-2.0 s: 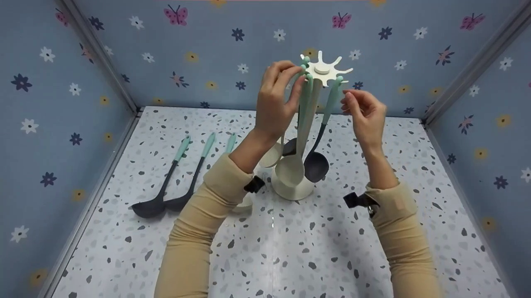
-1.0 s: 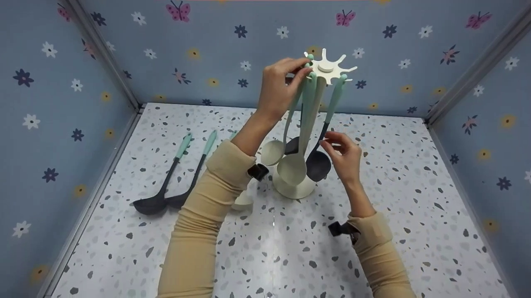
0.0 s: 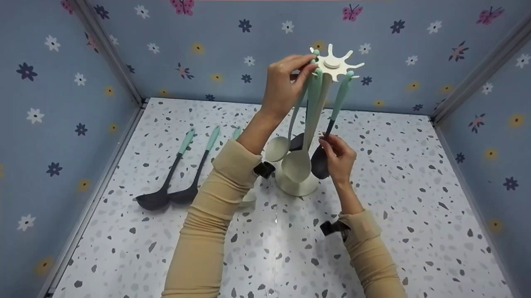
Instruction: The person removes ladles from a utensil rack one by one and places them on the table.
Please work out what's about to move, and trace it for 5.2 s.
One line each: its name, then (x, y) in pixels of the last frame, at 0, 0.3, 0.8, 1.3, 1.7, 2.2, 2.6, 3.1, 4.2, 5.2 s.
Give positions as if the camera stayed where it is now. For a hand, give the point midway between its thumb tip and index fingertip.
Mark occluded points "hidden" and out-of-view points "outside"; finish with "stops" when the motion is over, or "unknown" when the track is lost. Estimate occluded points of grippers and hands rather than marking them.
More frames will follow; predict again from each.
dark ladle with mint handle: (329, 130) (331, 130) (335, 131) (349, 137) (346, 147) (339, 160) (336, 167) (333, 172) (334, 175) (334, 177)
right hand: (317, 135) (320, 135) (323, 138) (334, 145) (334, 153) (330, 164) (329, 169) (327, 174) (329, 176) (334, 141)

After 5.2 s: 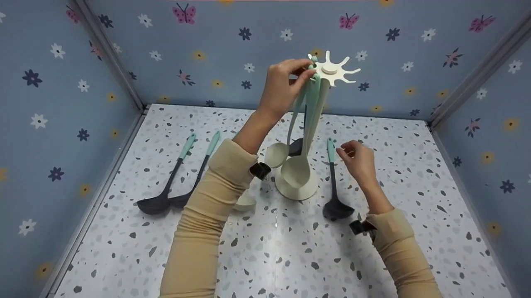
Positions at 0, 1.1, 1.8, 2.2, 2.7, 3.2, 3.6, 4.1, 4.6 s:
cream ladle with mint handle: (306, 137) (306, 137) (306, 137) (308, 136) (311, 136) (317, 135) (321, 131) (324, 126) (324, 127)
cream ladle with mint handle: (293, 121) (293, 121) (293, 121) (292, 124) (292, 130) (297, 136) (304, 139) (317, 138) (317, 139)
dark ladle with mint handle: (301, 136) (301, 136) (301, 136) (303, 125) (296, 126) (294, 126) (295, 126) (300, 130) (300, 131)
left hand: (310, 65) (300, 48) (306, 50) (304, 53) (295, 60) (295, 64) (300, 71) (311, 78) (313, 80)
right hand: (333, 145) (342, 90) (344, 81) (345, 77) (344, 68) (340, 61) (333, 55) (326, 52) (325, 54)

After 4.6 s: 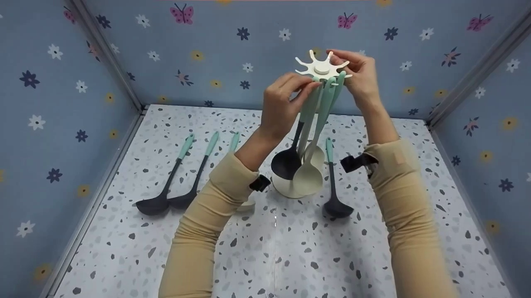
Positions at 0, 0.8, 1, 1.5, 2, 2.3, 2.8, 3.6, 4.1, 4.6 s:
cream ladle with mint handle: (323, 126) (323, 126) (323, 126) (323, 126) (323, 126) (321, 127) (324, 127) (335, 126) (349, 131) (363, 142)
left hand: (311, 80) (301, 57) (305, 61) (307, 64) stops
right hand: (323, 54) (332, 91) (331, 100) (323, 120) (312, 128) (311, 130) (314, 130) (324, 131) (338, 136) (353, 146)

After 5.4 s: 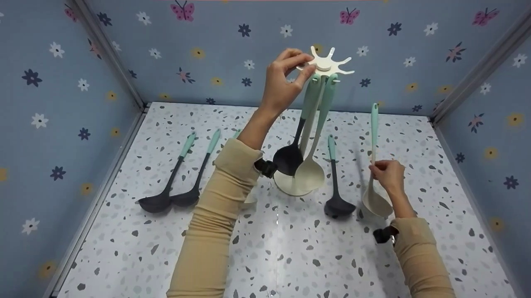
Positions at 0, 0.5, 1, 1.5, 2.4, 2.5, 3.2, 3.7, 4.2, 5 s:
cream ladle with mint handle: (373, 161) (372, 170) (367, 174) (362, 178) stops
right hand: (365, 161) (365, 170) (362, 173) (359, 177) (358, 174) (357, 172) (344, 153) (331, 145) (313, 144) (306, 144)

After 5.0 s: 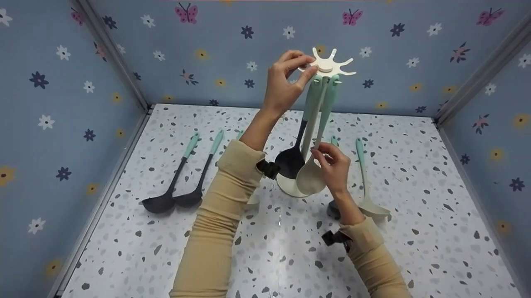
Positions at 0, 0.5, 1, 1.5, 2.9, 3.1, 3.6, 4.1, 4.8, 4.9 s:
cream ladle with mint handle: (319, 138) (321, 140) (322, 141) (328, 146) (392, 158) (395, 162) (401, 170) (398, 176) (393, 180) (393, 180)
right hand: (309, 145) (310, 146) (312, 147) (317, 152) (382, 162) (387, 165) (393, 170) (390, 177) (387, 179) (387, 180)

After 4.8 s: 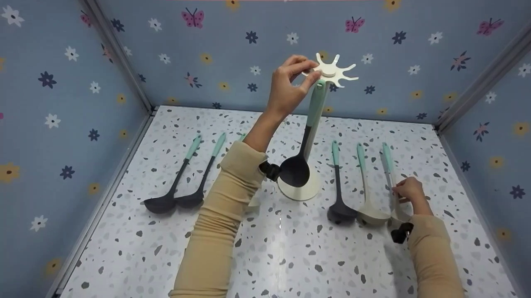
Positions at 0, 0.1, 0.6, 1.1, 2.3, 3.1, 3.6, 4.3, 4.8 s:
right hand: (388, 185) (388, 185) (388, 188) (388, 188) (371, 170) (332, 155) (308, 149) (295, 143) (295, 143)

